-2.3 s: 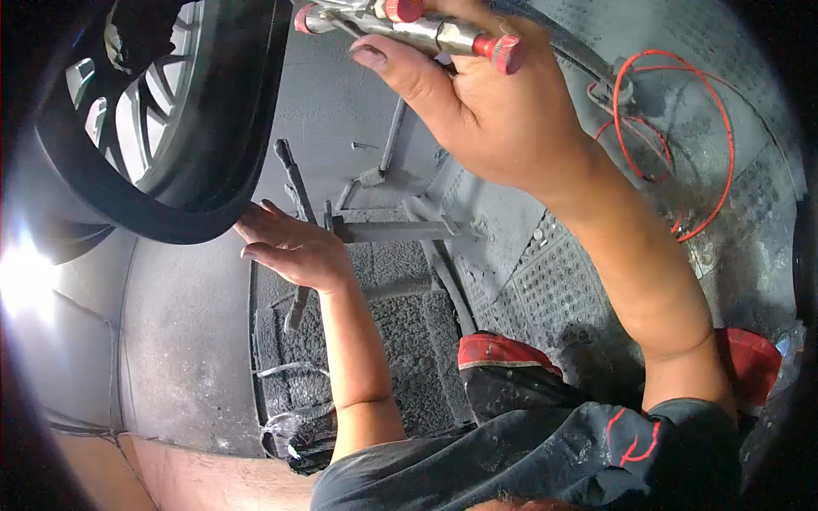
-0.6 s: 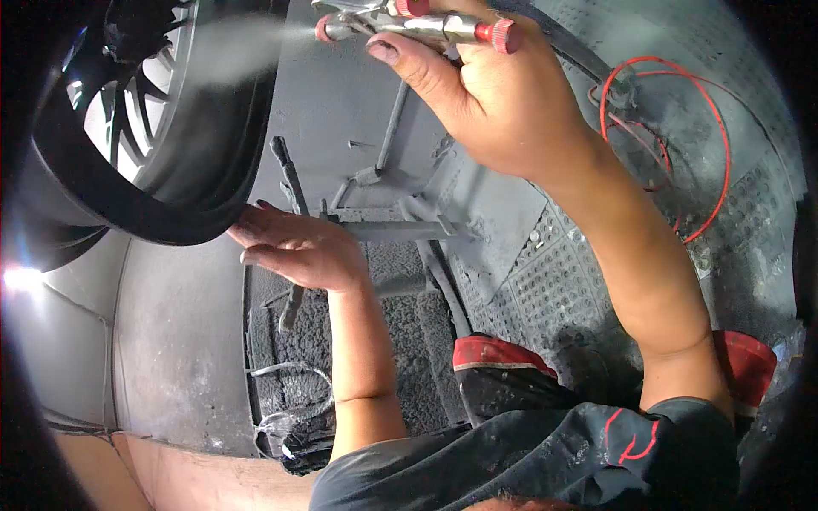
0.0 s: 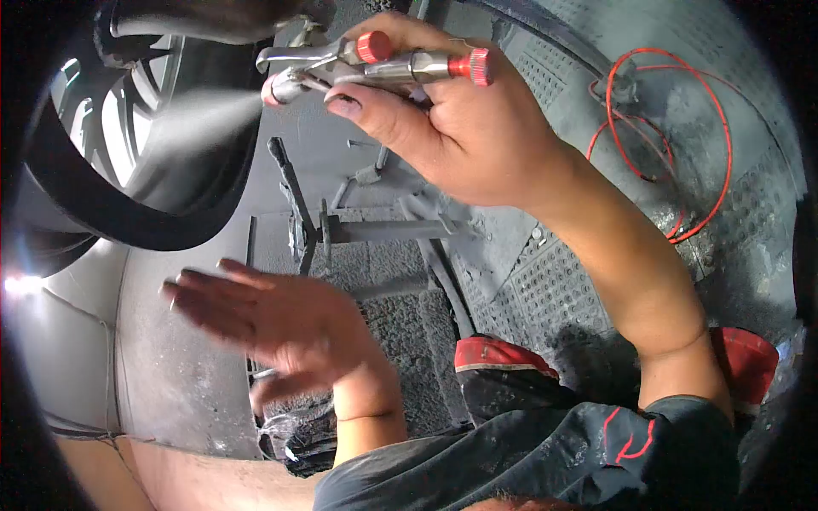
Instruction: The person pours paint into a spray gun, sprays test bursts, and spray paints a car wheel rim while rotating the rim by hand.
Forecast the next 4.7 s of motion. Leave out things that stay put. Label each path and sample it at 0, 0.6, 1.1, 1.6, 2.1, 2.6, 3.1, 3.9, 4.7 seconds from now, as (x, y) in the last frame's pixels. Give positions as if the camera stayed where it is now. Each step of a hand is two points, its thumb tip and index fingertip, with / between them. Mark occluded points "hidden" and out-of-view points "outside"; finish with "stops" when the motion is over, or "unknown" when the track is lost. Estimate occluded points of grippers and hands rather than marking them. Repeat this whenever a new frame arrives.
silver spray gun with red knobs: (364, 66) (365, 60) (400, 34) (363, 65) (406, 1) (375, 56) (381, 62) (384, 17) (395, 60)
left hand: (247, 424)/(172, 308) (232, 431)/(158, 276) (234, 260)/(219, 200) (224, 441)/(145, 319) (219, 327)/(200, 226) (239, 389)/(170, 277) (240, 472)/(140, 323) unknown
right hand: (334, 115)/(347, 89) (345, 112)/(344, 74) (377, 67)/(392, 43) (356, 116)/(349, 102) (374, 18)/outside (361, 87)/(376, 95) (364, 94)/(372, 69) (378, 51)/(371, 33) (386, 92)/(388, 72)

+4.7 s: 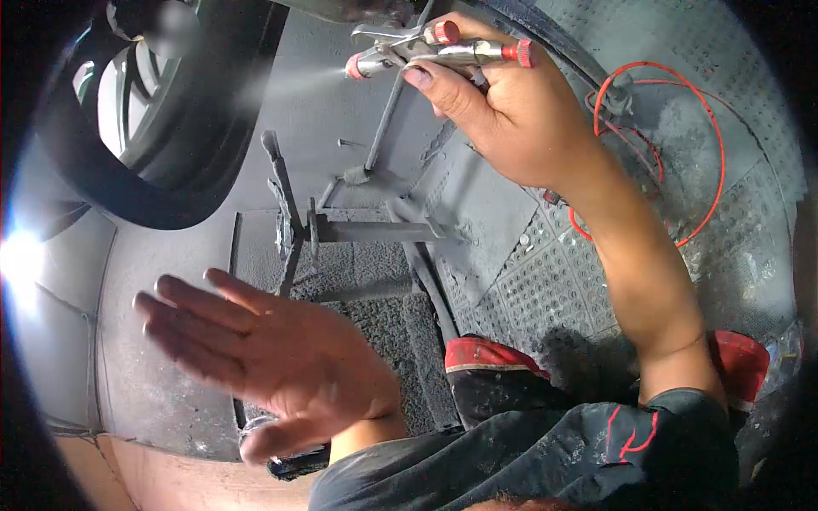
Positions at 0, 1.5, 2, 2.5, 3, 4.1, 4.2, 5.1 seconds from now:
silver spray gun with red knobs: (424, 51) (434, 47) outside hidden hidden hidden hidden hidden
black car wheel rim: (147, 105) (147, 104) (130, 83) (127, 25) outside hidden hidden (84, 64)
left hand: (238, 463)/(147, 335) (288, 488)/(158, 361) (230, 262)/(176, 222) unknown
right hand: (413, 81)/(414, 63) (417, 80)/(414, 66) (542, 11)/(518, 5) unknown

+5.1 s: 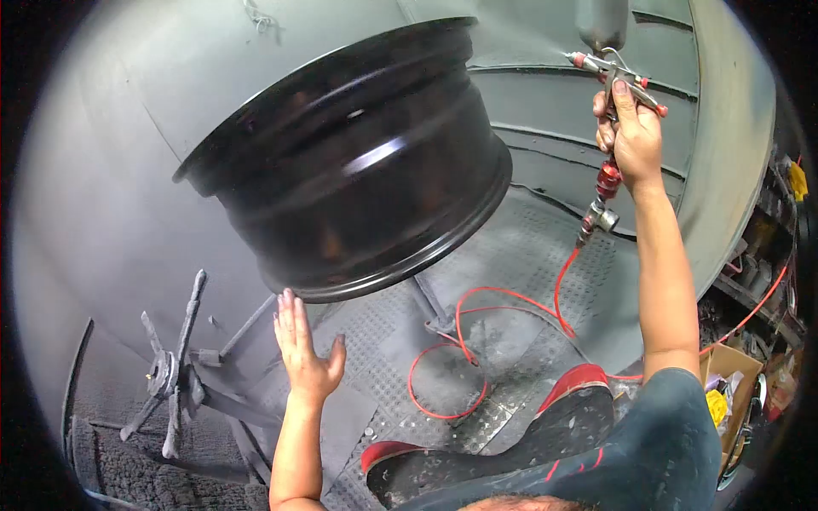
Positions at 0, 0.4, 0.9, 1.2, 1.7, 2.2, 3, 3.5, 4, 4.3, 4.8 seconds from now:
silver spray gun with red knobs: (613, 74) (587, 82) outside outside (555, 47) hidden outside (536, 474) (555, 221) (431, 240) (385, 236)
black car wheel rim: (351, 160) (355, 175) (341, 138) stops
left hand: (335, 340)/(299, 299) (295, 267)/(256, 254) (330, 394)/(318, 363) outside unknown
right hand: (620, 81)/(604, 98) (582, 83)/(566, 88) outside/(545, 12) outside unknown

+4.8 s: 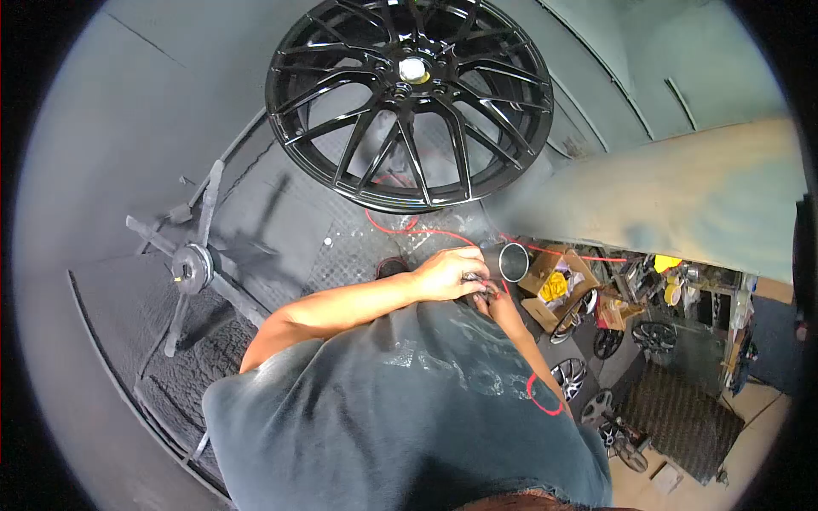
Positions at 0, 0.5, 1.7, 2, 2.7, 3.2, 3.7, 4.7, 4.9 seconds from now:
silver spray gun with red knobs: (493, 276) (520, 282) (519, 263) (549, 248) (555, 247) (561, 241) (569, 232) (604, 137) (622, 142)
black car wheel rim: (410, 93) (410, 93) (408, 103) (406, 97) (398, 93) (392, 95) (385, 98) (390, 93) (392, 93)
left hand: (481, 289)/(481, 279) (474, 321)/(478, 302) (314, 169)/(320, 170) (318, 165)/(323, 166) (373, 214)/(374, 216) (341, 202)/(350, 208) (330, 200)/(333, 204) (378, 210)/(383, 217) (381, 210)/(387, 216)
right hand: (474, 299)/(477, 284) (511, 298)/(508, 289) (501, 276)/(496, 275) (528, 260)/(520, 257) (542, 261)/(533, 257) (545, 257)/(537, 250) (547, 253)/(538, 244) (585, 164)/(583, 171) (603, 164)/(603, 173)

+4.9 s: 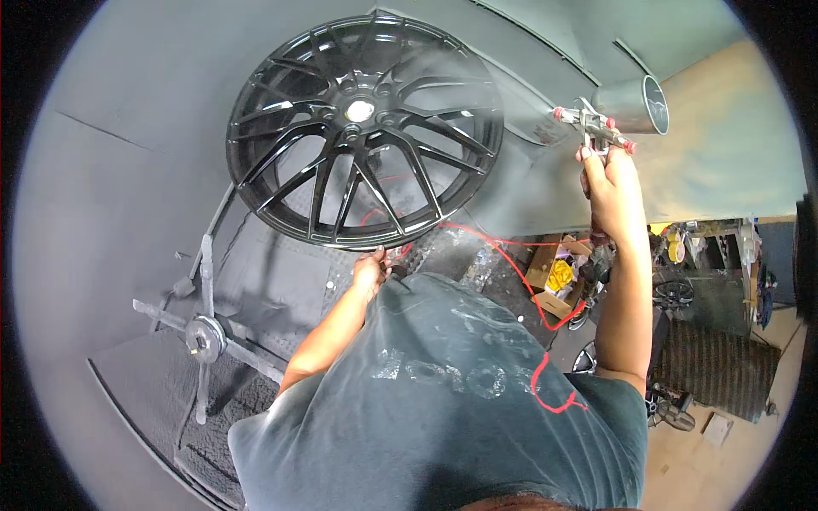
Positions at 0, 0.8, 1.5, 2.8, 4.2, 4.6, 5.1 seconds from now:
silver spray gun with red knobs: (597, 125) (541, 124) (553, 105) (584, 110) (546, 109) (556, 108) (532, 109)
left hand: (380, 245)/(387, 249) (377, 244)/(382, 250) (350, 248)/(353, 250) (334, 250)/(345, 252) (299, 225)/(306, 226) (358, 251)/(369, 251) (325, 242)/(336, 244)
right hand: (585, 151)/(586, 160) (534, 161)/(531, 134) (544, 130)/(544, 125) (574, 134)/(576, 132) (535, 135)/(539, 139) (542, 136)/(542, 142) (530, 137)/(531, 144)

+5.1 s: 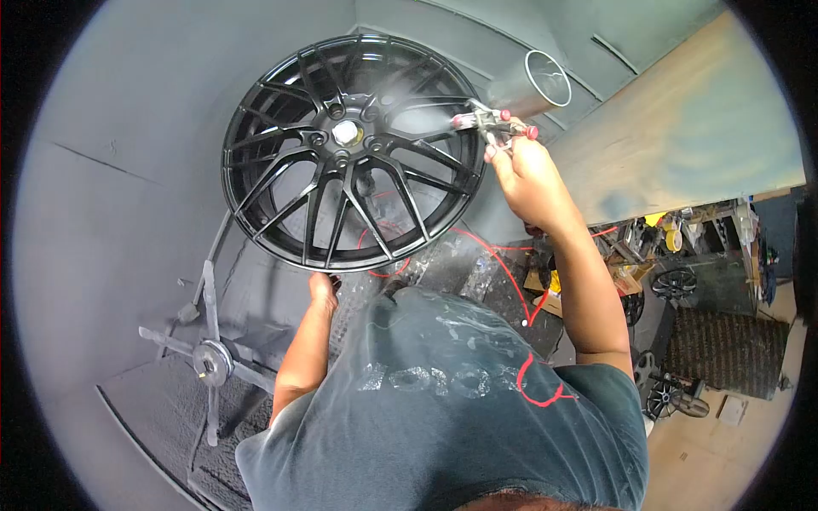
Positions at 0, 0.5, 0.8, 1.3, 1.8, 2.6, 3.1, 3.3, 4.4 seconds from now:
silver spray gun with red knobs: (496, 121) (538, 112) (498, 122) (536, 105) (488, 120) (494, 114) (505, 114) (480, 119) (544, 118)
left hand: (319, 264)/(330, 265) (316, 265)/(323, 263) (359, 268)/(364, 267) (328, 266)/(332, 264) (311, 260)/(318, 260) (305, 257)/(314, 258) (320, 264)/(331, 265) (343, 265)/(355, 268) (344, 265)/(357, 266)
right hand: (495, 150)/(498, 157) (534, 140)/(536, 127) (495, 149)/(501, 152) (527, 128)/(534, 138) (486, 151)/(491, 158) (488, 145)/(493, 149) (500, 140)/(504, 143) (480, 154)/(480, 161) (535, 143)/(537, 138)

